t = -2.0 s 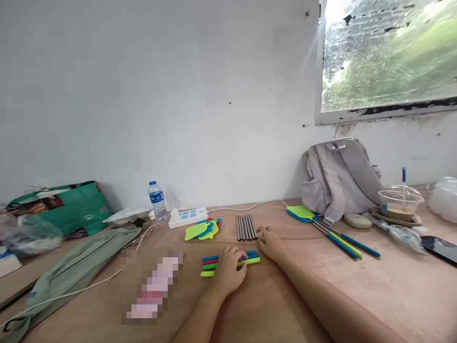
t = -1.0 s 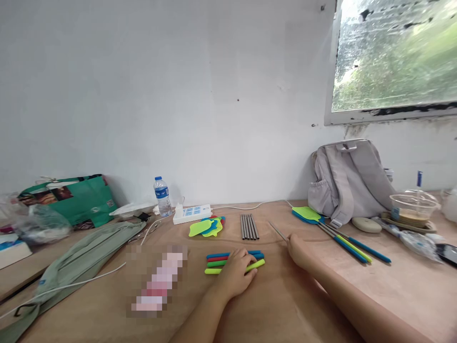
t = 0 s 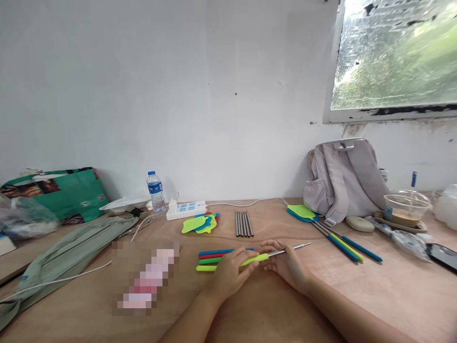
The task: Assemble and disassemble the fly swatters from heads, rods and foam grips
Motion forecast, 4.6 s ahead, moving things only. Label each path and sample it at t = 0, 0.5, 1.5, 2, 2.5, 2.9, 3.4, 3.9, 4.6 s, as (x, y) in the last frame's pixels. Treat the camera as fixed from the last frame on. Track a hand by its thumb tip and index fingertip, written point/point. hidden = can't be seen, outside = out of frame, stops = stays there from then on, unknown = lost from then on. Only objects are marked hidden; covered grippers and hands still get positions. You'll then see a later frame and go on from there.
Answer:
lime green foam grip: (255, 259) (269, 271) (282, 275) (285, 281) (290, 277) (301, 271) (317, 261) stops
metal rod: (288, 250) (294, 259) (294, 241) (288, 239) (283, 238) (282, 234) (271, 248) stops
lime green swatter head: (193, 224) (193, 224) (193, 224) (195, 222) (201, 223) (232, 247) (233, 253) stops
left hand: (257, 263)/(262, 257) (270, 274)/(274, 273) (189, 238)/(196, 237) (190, 241)/(194, 235) (200, 225)/(195, 218) (233, 240)/(217, 231) (237, 246)/(231, 236) stops
right hand: (276, 240)/(264, 248) (275, 255)/(266, 267) (280, 246)/(281, 250) (276, 245)/(277, 250) (281, 232)/(277, 239) (283, 238)/(274, 237) (276, 252)/(264, 245) stops

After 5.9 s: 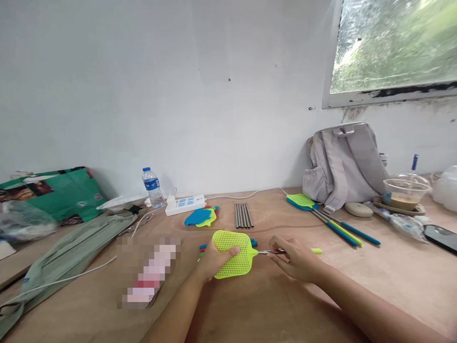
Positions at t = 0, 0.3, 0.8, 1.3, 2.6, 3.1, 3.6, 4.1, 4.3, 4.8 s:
lime green foam grip: (314, 251) (320, 248) (329, 242) (338, 237) stops
metal rod: (272, 252) (257, 250) (305, 203) (319, 219) (310, 220) stops
lime green swatter head: (233, 254) (216, 247) (281, 185) (289, 204) stops
blue foam grip: (253, 245) (253, 245) (253, 245) (253, 245) (242, 239) (247, 243) (262, 256) (267, 263) (266, 261) (294, 273)
metal rod: (250, 215) (250, 215) (250, 215) (250, 215) (281, 223) (299, 240) (292, 248) (292, 252) (292, 251) (274, 238)
left hand: (242, 247)/(235, 237) (222, 240)/(218, 232) (199, 221)/(202, 226) (222, 234)/(223, 241) (243, 243)/(245, 242) (244, 248)/(248, 245) (257, 261)/(261, 260) (263, 267)/(265, 270) (264, 264)/(266, 270) (190, 228)/(192, 220)
right hand: (271, 256)/(273, 254) (271, 261)/(265, 258) (308, 211)/(306, 208) (299, 220)/(298, 214) (280, 221)/(278, 225) (288, 227)/(277, 240) (272, 240)/(259, 241) (272, 241)/(253, 250) (270, 240)/(254, 254) (274, 229)/(269, 240)

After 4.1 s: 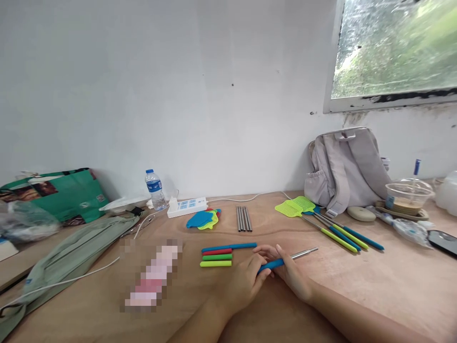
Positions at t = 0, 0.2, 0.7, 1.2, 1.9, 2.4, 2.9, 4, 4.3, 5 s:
blue foam grip: (271, 266) (270, 264) (297, 277) (295, 256) (290, 260) (283, 259) (277, 259) (275, 260) (276, 258) (278, 262)
metal rod: (296, 255) (296, 254) (277, 241) (295, 218) (279, 222) (260, 236) (255, 245) stops
blue swatter head: (199, 219) (199, 219) (199, 219) (200, 220) (198, 222) (203, 220) (207, 220) (208, 223) (220, 225) (215, 224)
left hand: (266, 271)/(268, 273) (267, 268)/(269, 273) (192, 231)/(195, 222) (200, 236)/(205, 232) (197, 236)/(207, 235) (193, 231)/(202, 228) (199, 231)/(195, 227) (222, 232)/(218, 228) (230, 233)/(225, 231) (235, 236)/(229, 233)
right hand: (275, 244)/(256, 254) (273, 243)/(257, 257) (276, 232)/(271, 244) (295, 219)/(291, 230) (281, 226)/(278, 238) (267, 245)/(268, 255) (273, 263)/(258, 253) (269, 261)/(257, 250) (267, 258)/(257, 248) (267, 259)/(253, 247)

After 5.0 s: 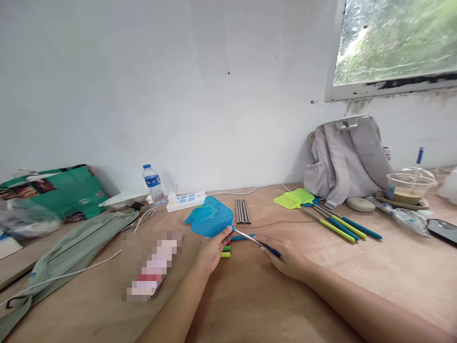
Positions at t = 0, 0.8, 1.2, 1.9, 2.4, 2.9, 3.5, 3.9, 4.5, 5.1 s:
blue foam grip: (275, 252) (278, 252) (279, 254) (276, 250) (291, 226) (315, 227) (342, 228) stops
metal rod: (251, 238) (254, 241) (257, 244) (254, 239) (270, 209) (317, 209) stops
blue swatter head: (212, 217) (215, 218) (218, 222) (216, 217) (240, 188) (299, 195) stops
blue foam grip: (243, 237) (243, 237) (243, 237) (243, 237) (243, 237) (243, 237) (243, 237) (243, 237) (245, 237) (251, 243)
left hand: (233, 228)/(227, 226) (238, 233)/(235, 233) (242, 236)/(238, 238) (240, 228)/(236, 232) (242, 240)/(241, 238) (225, 233)/(227, 234) (232, 241)/(239, 233) (240, 248)/(248, 242) (241, 248)/(247, 242) (244, 250)/(258, 248)
right hand: (264, 250)/(251, 239) (265, 249)/(258, 249) (264, 253)/(263, 247) (262, 250)/(267, 250) (283, 224)/(278, 221) (312, 208)/(311, 201) (259, 230)/(250, 223) (255, 228)/(248, 221) (255, 227)/(249, 222) (260, 224)/(259, 222)

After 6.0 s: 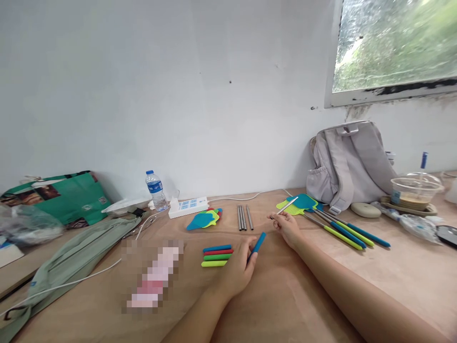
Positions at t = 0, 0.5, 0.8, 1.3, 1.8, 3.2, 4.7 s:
blue foam grip: (257, 246) (251, 241) (251, 241) (251, 241) (250, 245) (264, 257) (266, 252)
metal rod: (284, 208) (274, 217) (273, 217) (274, 220) (267, 228) (276, 243) (277, 229)
left hand: (256, 255)/(259, 241) (249, 249)/(253, 242) (249, 249)/(253, 243) (249, 247)/(253, 244) (249, 250)/(251, 255) (263, 263)/(264, 270) (197, 239)/(205, 232)
right hand: (272, 213)/(279, 215) (260, 225)/(264, 224) (261, 226)/(264, 224) (269, 216)/(261, 229) (255, 228)/(246, 243) (279, 219)/(287, 234) (269, 219)/(272, 229)

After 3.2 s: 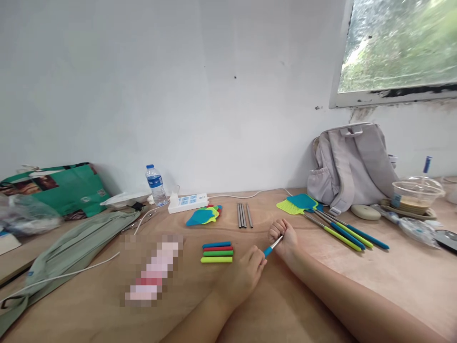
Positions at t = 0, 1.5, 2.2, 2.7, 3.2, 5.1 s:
blue foam grip: (264, 255) (265, 250) (283, 258) (293, 249) (326, 214) (360, 214)
metal rod: (277, 242) (277, 227) (275, 224) (276, 215) (271, 217) (294, 243)
blue swatter head: (200, 217) (200, 218) (207, 203) (231, 229) (226, 234) (247, 264)
left hand: (263, 261)/(264, 268) (196, 235)/(204, 228) (205, 222)/(209, 214) (231, 228)/(219, 213) (225, 227)/(223, 221) (260, 258)/(259, 257)
right hand: (279, 218)/(287, 233) (269, 218)/(272, 228) (272, 211)/(272, 224) (268, 205)/(267, 214) (268, 221)/(255, 215) (291, 245)/(289, 243)

